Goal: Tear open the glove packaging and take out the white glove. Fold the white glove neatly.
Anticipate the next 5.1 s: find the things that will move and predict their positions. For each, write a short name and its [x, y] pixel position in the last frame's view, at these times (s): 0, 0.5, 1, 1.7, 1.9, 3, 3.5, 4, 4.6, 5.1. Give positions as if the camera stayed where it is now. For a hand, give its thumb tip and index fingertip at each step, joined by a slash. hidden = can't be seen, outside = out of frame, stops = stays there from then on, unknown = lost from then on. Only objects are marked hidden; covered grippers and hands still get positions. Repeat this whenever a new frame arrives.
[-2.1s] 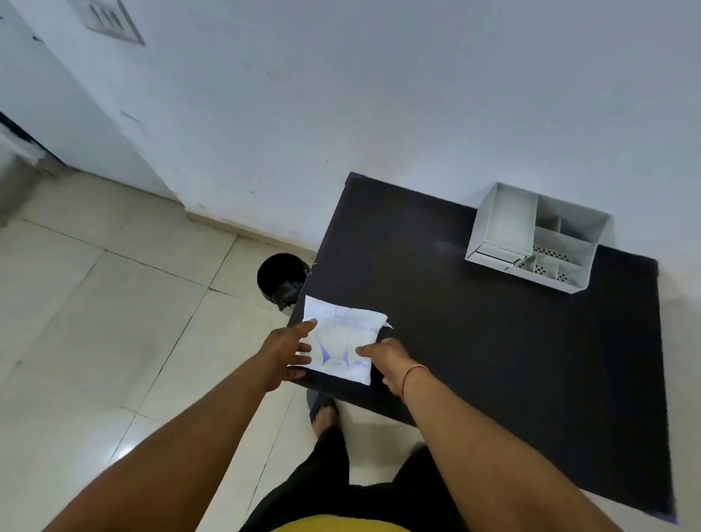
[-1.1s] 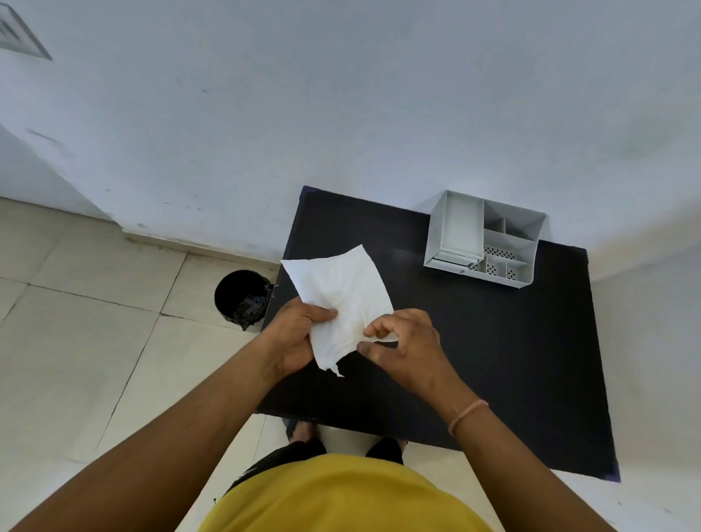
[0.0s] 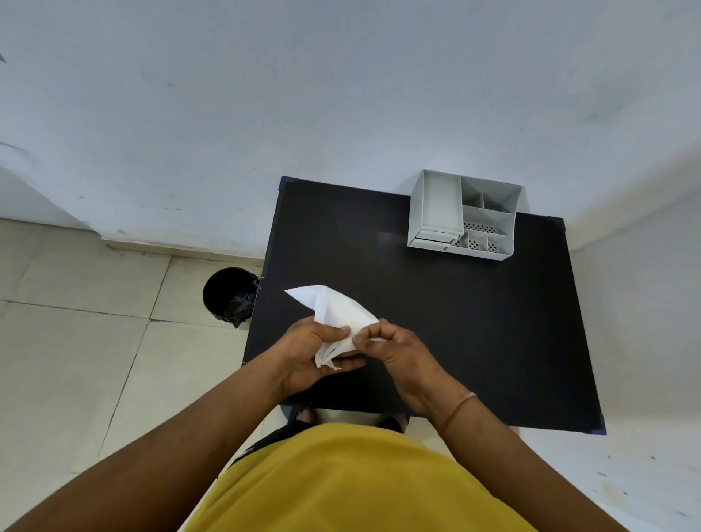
white paper glove packet with blue print: [337, 319] [340, 335] [354, 337] [348, 356] [348, 351] [341, 355] [335, 347] [349, 322] [339, 314] [341, 318]
white glove: hidden hidden hidden hidden hidden hidden hidden [422, 347] [424, 326] [463, 300]
left hand: [351, 334]/[348, 320] [339, 337]/[346, 335] [349, 322]/[336, 281] [365, 328]/[358, 319] [355, 338]/[364, 291] [365, 347]/[370, 341] [351, 313]/[354, 265] [314, 320]/[322, 308] [305, 311]/[307, 310] [331, 320]/[339, 314]
right hand: [352, 338]/[352, 341] [368, 361]/[369, 356] [373, 330]/[373, 331] [358, 331]/[364, 329] [362, 336]/[365, 331] [351, 345]/[347, 324] [359, 344]/[366, 305] [378, 335]/[373, 326] [423, 316]/[429, 305] [497, 314]/[509, 293]

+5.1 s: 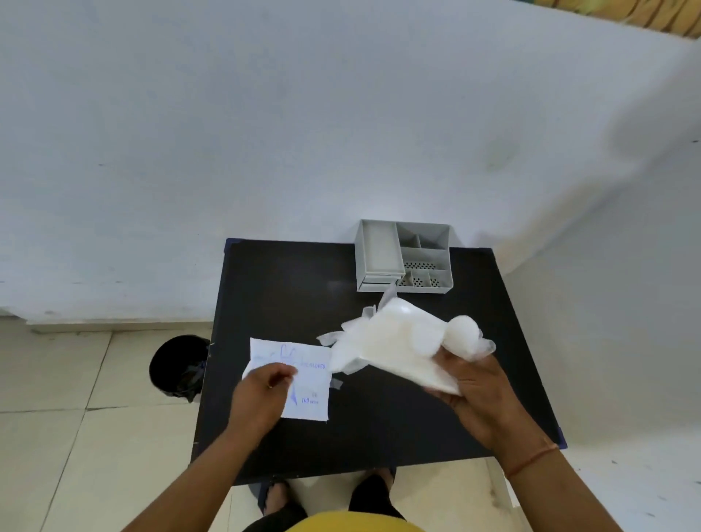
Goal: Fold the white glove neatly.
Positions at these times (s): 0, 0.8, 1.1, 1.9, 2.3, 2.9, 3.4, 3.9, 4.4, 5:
white glove: [403, 342] [441, 349] [445, 339] [429, 334] [436, 348] [465, 368] [434, 340] [423, 346] [435, 349] [472, 357]
left hand: [284, 380]/[292, 373] [425, 355]/[412, 309] [403, 313]/[424, 312] [422, 341]/[409, 287] [427, 356]/[430, 308] [439, 369]/[457, 341] [425, 321]/[433, 325] [413, 331]/[422, 319] [425, 333]/[426, 321] [446, 354]/[458, 337]
right hand: [434, 351]/[442, 330] [479, 333]/[460, 316] [461, 351]/[453, 306] [448, 341]/[455, 300] [453, 357]/[461, 310] [479, 314]/[430, 335] [438, 340]/[429, 314] [441, 343]/[429, 314] [442, 344]/[439, 325] [492, 344]/[483, 326]

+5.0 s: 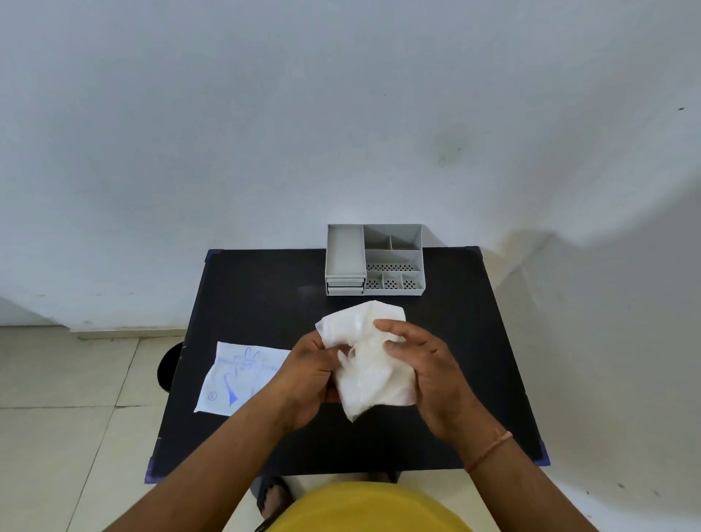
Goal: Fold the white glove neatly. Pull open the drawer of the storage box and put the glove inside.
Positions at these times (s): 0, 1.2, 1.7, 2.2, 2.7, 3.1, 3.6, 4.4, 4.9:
white glove: [369, 358] [384, 343] [361, 333] [359, 333] [357, 317] [363, 320] [365, 334] [363, 334] [347, 307]
small grey plastic drawer: [346, 283] [346, 283] [346, 283] [346, 283] [346, 283] [345, 281] [345, 299] [344, 310] [344, 310]
left hand: [348, 354]/[364, 337] [380, 348]/[373, 319] [352, 320]/[357, 308] [351, 324]/[358, 309] [332, 290]/[334, 283] [328, 283]/[334, 284] [332, 323]/[336, 324] [322, 316]/[318, 328] [333, 305]/[325, 292]
right hand: [385, 344]/[376, 325] [408, 305]/[371, 320] [364, 319]/[357, 307] [361, 299]/[348, 317] [354, 305]/[355, 303] [364, 306]/[365, 306] [367, 326]/[368, 317] [364, 323]/[368, 316] [355, 304]/[365, 285]

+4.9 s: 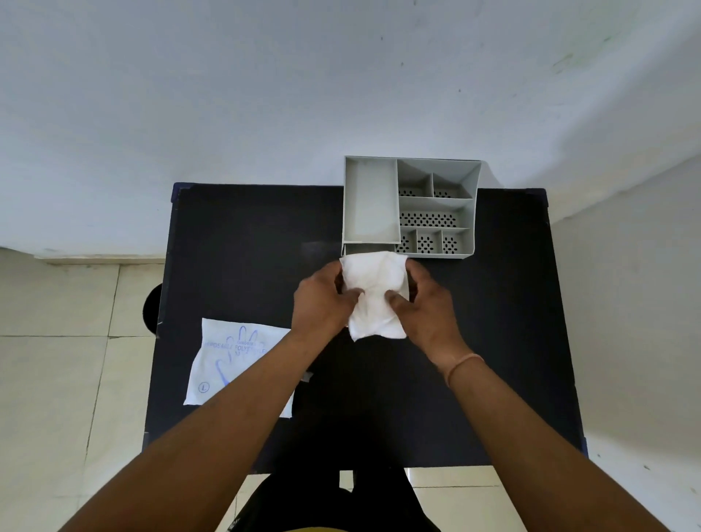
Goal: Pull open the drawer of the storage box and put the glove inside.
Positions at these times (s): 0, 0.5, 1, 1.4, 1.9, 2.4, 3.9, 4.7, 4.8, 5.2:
white glove: [376, 293] [370, 287] [369, 283] [368, 280] [365, 282] [359, 269] [369, 265] [369, 255] [371, 252] hidden
small grey plastic drawer: [370, 250] [370, 250] [370, 250] [370, 250] [368, 283] [366, 278] [370, 270] [369, 259] [370, 256] [367, 249]
left hand: [356, 290]/[345, 268] [354, 285]/[346, 266] [350, 284]/[359, 255] [361, 290]/[355, 260] [378, 320]/[359, 269] [361, 311]/[362, 290] [351, 283]/[352, 255] [345, 266]/[352, 257] [344, 259]/[352, 251] [338, 260]/[346, 254]
right hand: [388, 291]/[401, 260] [389, 285]/[391, 253] [381, 290]/[373, 258] [386, 288]/[375, 264] [386, 287]/[374, 258] [371, 287]/[356, 248] [383, 296]/[378, 263] [393, 263]/[390, 261] [394, 257]/[392, 254] [394, 264]/[385, 252]

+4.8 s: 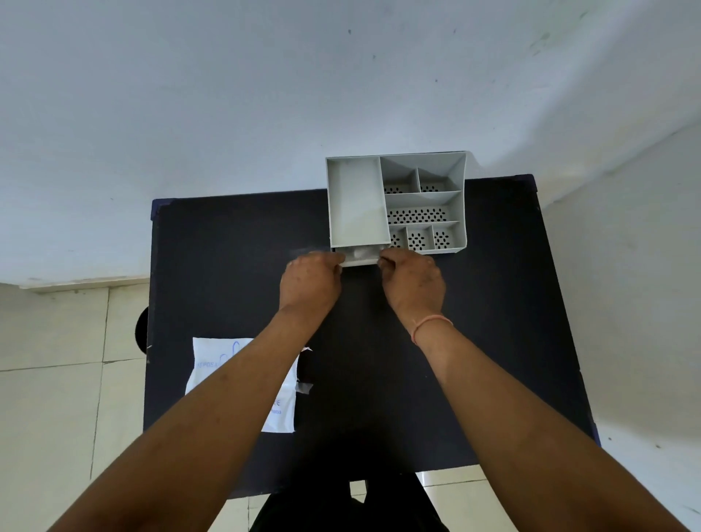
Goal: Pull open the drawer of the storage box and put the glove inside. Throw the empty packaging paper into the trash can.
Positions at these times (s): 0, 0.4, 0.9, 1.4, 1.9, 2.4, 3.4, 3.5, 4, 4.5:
white paper glove packet with blue print: [230, 372] [230, 372] [226, 394] [206, 418] outside hidden hidden outside outside [105, 320]
left hand: [333, 264]/[341, 255] [328, 266]/[335, 259] [246, 341]/[233, 327] [254, 397]/[232, 359] [263, 415]/[257, 394] outside outside outside outside [121, 327]/[126, 328]
right hand: [385, 257]/[382, 254] [385, 264]/[375, 253] [294, 335]/[296, 319] [257, 371]/[261, 371] [290, 328]/[280, 346] outside outside outside [42, 326]/[52, 324] [158, 330]/[169, 322]

